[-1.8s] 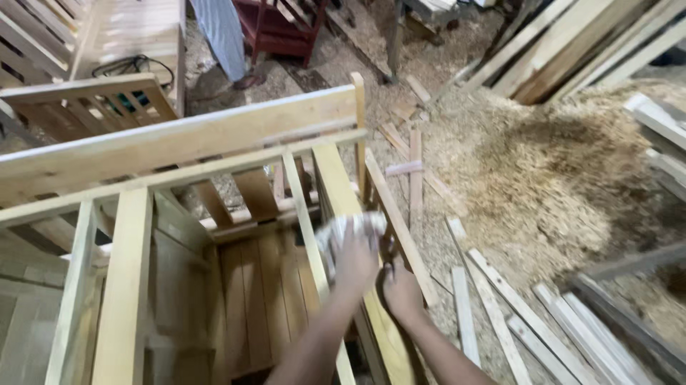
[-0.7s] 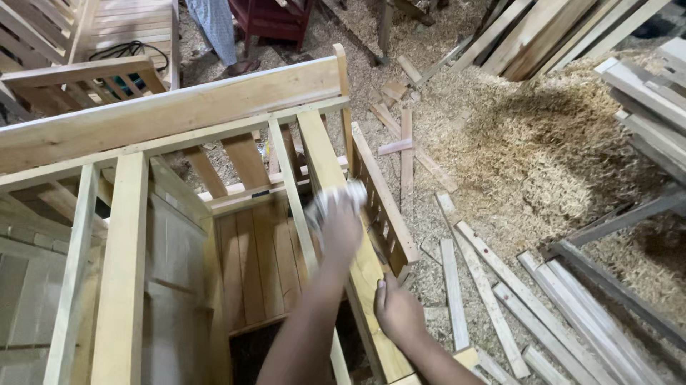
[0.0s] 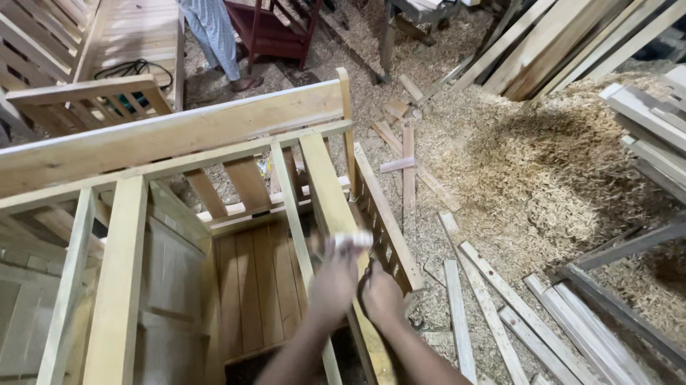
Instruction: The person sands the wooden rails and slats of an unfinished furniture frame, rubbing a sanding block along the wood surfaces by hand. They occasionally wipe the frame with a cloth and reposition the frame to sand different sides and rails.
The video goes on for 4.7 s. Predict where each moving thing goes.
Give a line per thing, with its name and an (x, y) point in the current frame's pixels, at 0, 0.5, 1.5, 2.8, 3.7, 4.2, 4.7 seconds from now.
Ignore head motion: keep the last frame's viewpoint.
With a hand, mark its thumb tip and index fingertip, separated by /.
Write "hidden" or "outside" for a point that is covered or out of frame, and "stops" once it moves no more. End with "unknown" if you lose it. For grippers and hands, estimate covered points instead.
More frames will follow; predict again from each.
sandpaper sheet with white printed back: (345, 244) (344, 239) (338, 233) (347, 241) (365, 307) (368, 295) (367, 294)
left hand: (351, 254)/(348, 244) (354, 245)/(353, 236) (348, 237)/(349, 220) (356, 244)/(354, 243) (375, 310)/(364, 289) (368, 305)/(364, 275) (377, 309)/(373, 285)
right hand: (369, 270)/(372, 261) (373, 272)/(375, 262) (370, 268)/(375, 254) (394, 316)/(396, 315) (393, 328)/(395, 329) (396, 323)/(401, 325) (397, 324)/(401, 319)

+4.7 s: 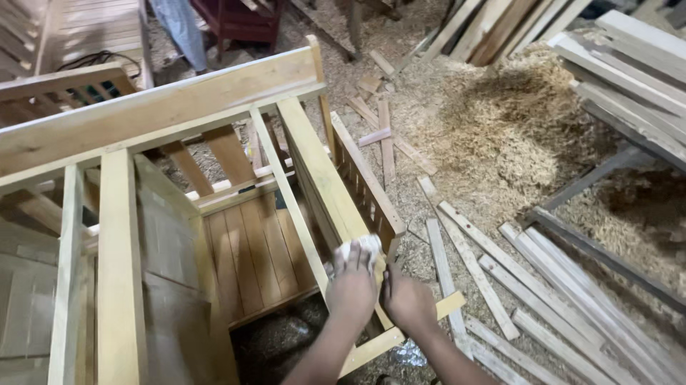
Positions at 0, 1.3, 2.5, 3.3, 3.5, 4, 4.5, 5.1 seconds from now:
sandpaper sheet with white printed back: (356, 253) (327, 205) (361, 258) (354, 199) (390, 278) (398, 295) (396, 296) (355, 211)
left hand: (367, 265)/(361, 246) (355, 207)/(352, 202) (382, 277)/(384, 255) (352, 240)/(374, 233) (384, 312)/(403, 302) (391, 330)/(408, 333) (374, 322)/(401, 329) (366, 252)/(373, 240)
right hand: (386, 275)/(390, 272) (386, 281)/(389, 276) (424, 294)/(434, 281) (437, 310)/(460, 289) (439, 321)/(459, 289) (445, 322)/(456, 292) (440, 318)/(446, 289) (446, 326)/(444, 286)

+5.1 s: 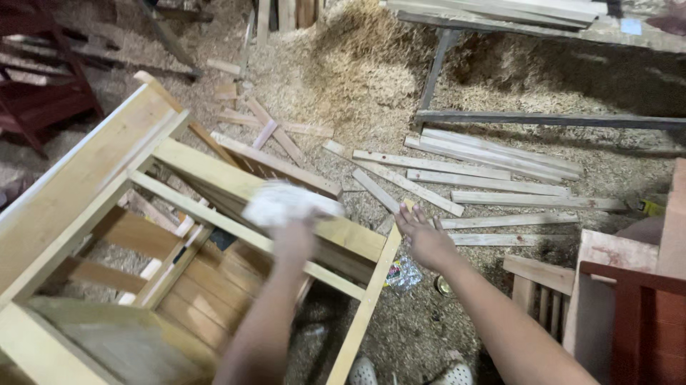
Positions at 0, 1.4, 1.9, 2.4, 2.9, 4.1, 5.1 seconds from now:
sandpaper sheet with white printed back: (289, 205) (416, 231) (364, 241) (345, 239) (278, 205) hidden (232, 166)
left hand: (322, 231)/(321, 218) (290, 219)/(281, 217) (288, 232)/(285, 233) (289, 239)/(289, 237) (282, 246)/(275, 225) (230, 195)/(192, 197) (208, 203)/(178, 215)
right hand: (415, 240)/(395, 212) (392, 255)/(380, 225) (369, 244)/(361, 221) (370, 240)/(335, 227) (293, 223)/(273, 208) (225, 165)/(228, 172) (229, 165)/(239, 171)

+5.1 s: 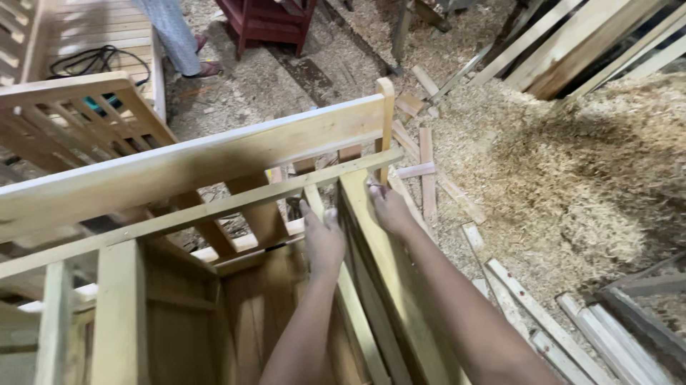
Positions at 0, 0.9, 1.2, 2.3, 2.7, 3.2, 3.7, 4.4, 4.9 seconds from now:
sandpaper sheet with white printed back: (374, 188) (360, 201) (395, 261) (364, 201) (362, 200) (365, 204) (392, 280) (367, 235) (476, 325)
left hand: (331, 213)/(300, 202) (296, 253)/(295, 249) (301, 216)/(292, 189) (313, 224)/(303, 185) (310, 222)/(300, 185) (312, 221)/(301, 185) (309, 216)/(297, 181) (303, 215)/(291, 179) (297, 218)/(287, 181)
right hand: (373, 188)/(374, 195) (319, 215)/(314, 191) (351, 269)/(348, 243) (348, 222)/(345, 194) (348, 225)/(345, 198) (346, 229)/(345, 203) (371, 291)/(368, 265) (348, 253)/(349, 227) (431, 332)/(422, 287)

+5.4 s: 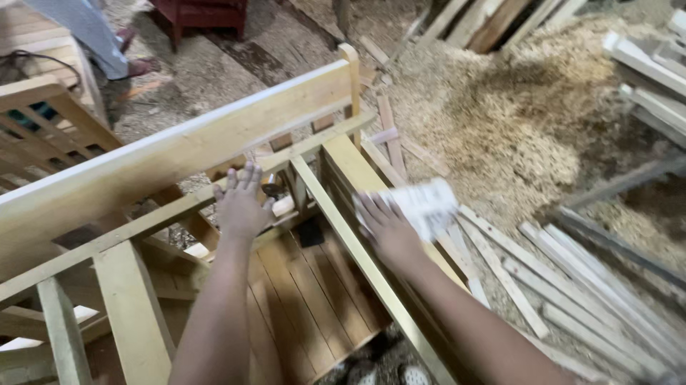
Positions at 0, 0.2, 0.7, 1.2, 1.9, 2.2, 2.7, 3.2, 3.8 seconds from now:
sandpaper sheet with white printed back: (413, 210) (462, 267) (440, 248) (440, 249) (409, 198) (389, 177) (391, 178) (405, 190) (321, 239)
left hand: (274, 200)/(257, 165) (274, 198)/(257, 164) (272, 196)/(253, 163) (270, 197)/(249, 165) (277, 197)/(253, 165) (278, 207)/(258, 179) (294, 246)/(284, 234) (275, 275)/(261, 264) (329, 255)/(303, 234)
right hand: (367, 233)/(361, 205) (407, 278)/(397, 247) (395, 255)/(385, 224) (393, 257)/(382, 228) (358, 200)/(356, 178) (345, 198)/(339, 170) (359, 208)/(354, 196) (362, 192)/(359, 179) (360, 205)/(360, 173)

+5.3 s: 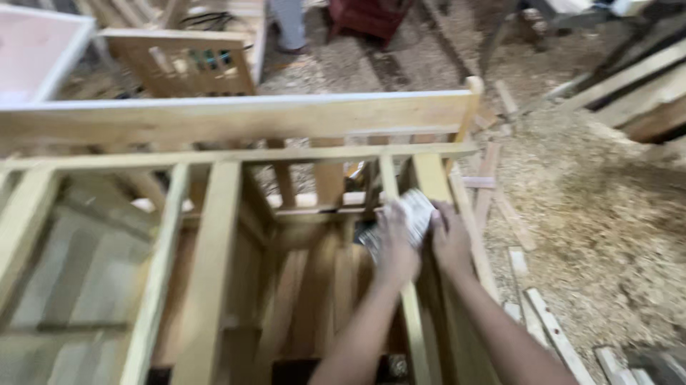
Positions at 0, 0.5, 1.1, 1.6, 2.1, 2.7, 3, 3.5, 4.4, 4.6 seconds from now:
sandpaper sheet with white printed back: (399, 225) (243, 252) (263, 201) (266, 199) (252, 245) (247, 198) (247, 229) (237, 235) (217, 238) (205, 244)
unfinished wooden cabinet frame: (210, 283) (210, 283) (210, 283) (210, 283) (210, 283) (210, 283) (210, 283) (210, 283) (226, 297) (215, 305)
left hand: (407, 245)/(398, 205) (258, 271)/(268, 233) (294, 211)/(289, 189) (298, 216)/(276, 180) (274, 247)/(275, 222) (273, 201)/(274, 183) (273, 226)/(277, 209) (261, 233)/(264, 213) (209, 206)/(218, 229) (196, 206)/(210, 228)
right hand: (438, 214)/(437, 204) (384, 224)/(400, 200) (419, 218)/(440, 209) (422, 205)/(437, 210) (417, 207)/(433, 213) (414, 209)/(429, 216) (413, 210)/(428, 217) (407, 208)/(421, 215) (409, 200)/(425, 201) (412, 203)/(428, 201)

